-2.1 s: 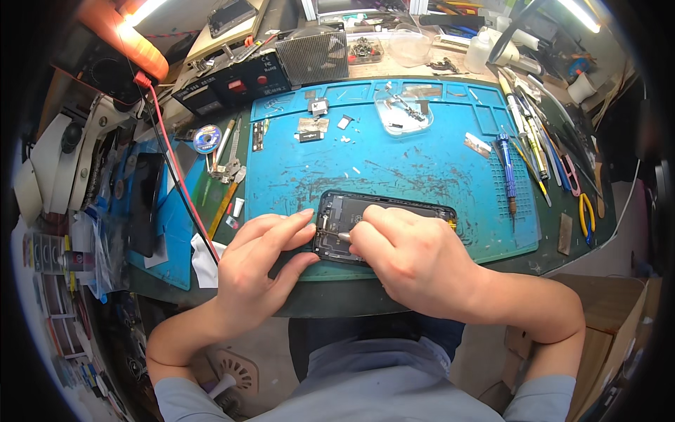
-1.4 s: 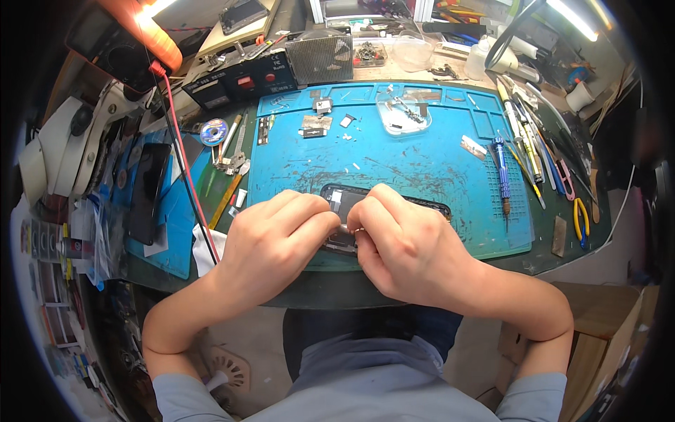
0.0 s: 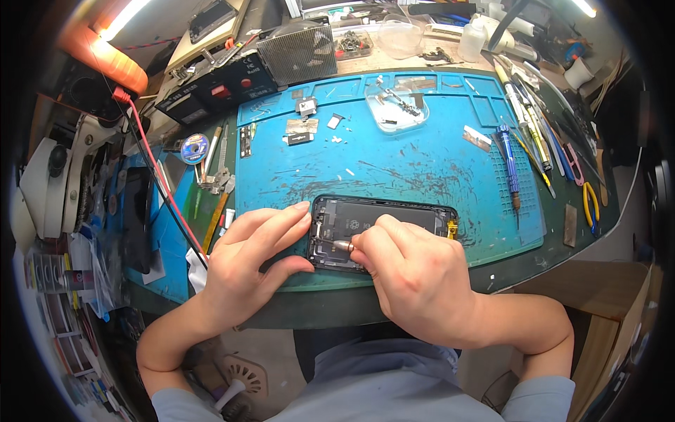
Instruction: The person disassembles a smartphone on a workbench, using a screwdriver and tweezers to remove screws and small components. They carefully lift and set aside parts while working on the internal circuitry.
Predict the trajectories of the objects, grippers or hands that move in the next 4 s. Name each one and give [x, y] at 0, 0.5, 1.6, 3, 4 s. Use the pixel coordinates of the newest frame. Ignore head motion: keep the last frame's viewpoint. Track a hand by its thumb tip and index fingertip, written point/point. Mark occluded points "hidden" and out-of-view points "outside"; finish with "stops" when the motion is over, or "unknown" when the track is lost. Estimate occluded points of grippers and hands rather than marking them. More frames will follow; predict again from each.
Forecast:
left hand: [306, 268]/[303, 207] [311, 274]/[301, 206] [306, 276]/[286, 195] [309, 262]/[312, 222] [296, 257]/[297, 187]
right hand: [365, 258]/[375, 258] [361, 265]/[372, 265] [361, 258]/[360, 241] [355, 246]/[357, 238] [364, 247]/[373, 244]

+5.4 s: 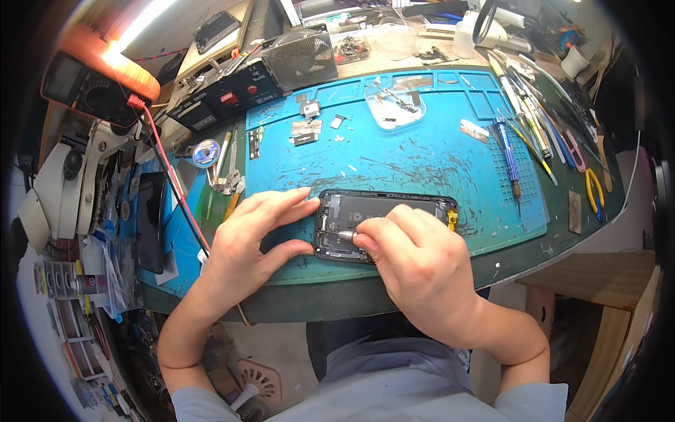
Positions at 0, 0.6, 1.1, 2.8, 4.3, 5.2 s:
left hand: [308, 252]/[308, 188] [308, 252]/[309, 188] [307, 250]/[310, 188] [310, 254]/[307, 190] [309, 255]/[307, 191] [312, 251]/[309, 229]
right hand: [358, 250]/[376, 241] [358, 244]/[375, 239] [357, 249]/[376, 241] [358, 242]/[366, 229] [362, 250]/[369, 234] [360, 260]/[371, 243]

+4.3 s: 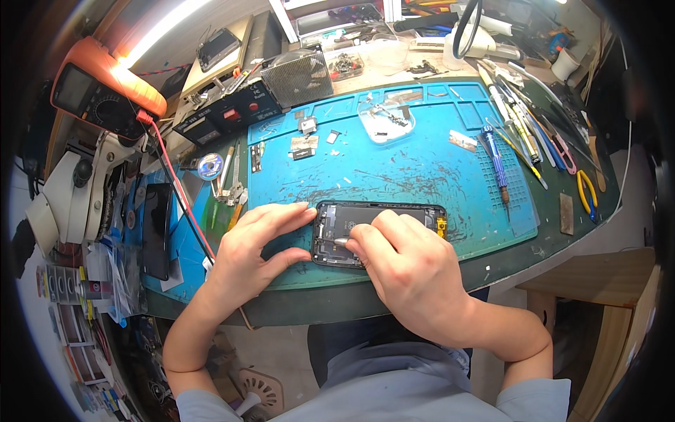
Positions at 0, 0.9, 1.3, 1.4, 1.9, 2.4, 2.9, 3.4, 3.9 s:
opened black smartphone: [379, 235] [379, 236] [379, 236] [379, 236] [379, 236] [381, 239] [371, 244] [365, 247] [372, 239]
silver precision screwdriver with ringed grip: [346, 243] [349, 250] [420, 225] [443, 218] [502, 185] [520, 175] [523, 173] [520, 174] [526, 185]
left hand: [308, 262]/[306, 202] [311, 258]/[308, 237] [310, 170]/[314, 157] [311, 169]/[317, 153] [272, 177]/[281, 172] [346, 278]/[354, 193] [310, 227]/[303, 168] [336, 288]/[335, 217] [356, 198]/[396, 190]
right hand: [358, 256]/[364, 242] [355, 265]/[365, 249] [423, 234]/[433, 224] [444, 227]/[453, 217] [508, 193]/[506, 177] [524, 187]/[521, 170] [529, 184]/[526, 163] [527, 187]/[525, 166] [543, 186]/[546, 172]

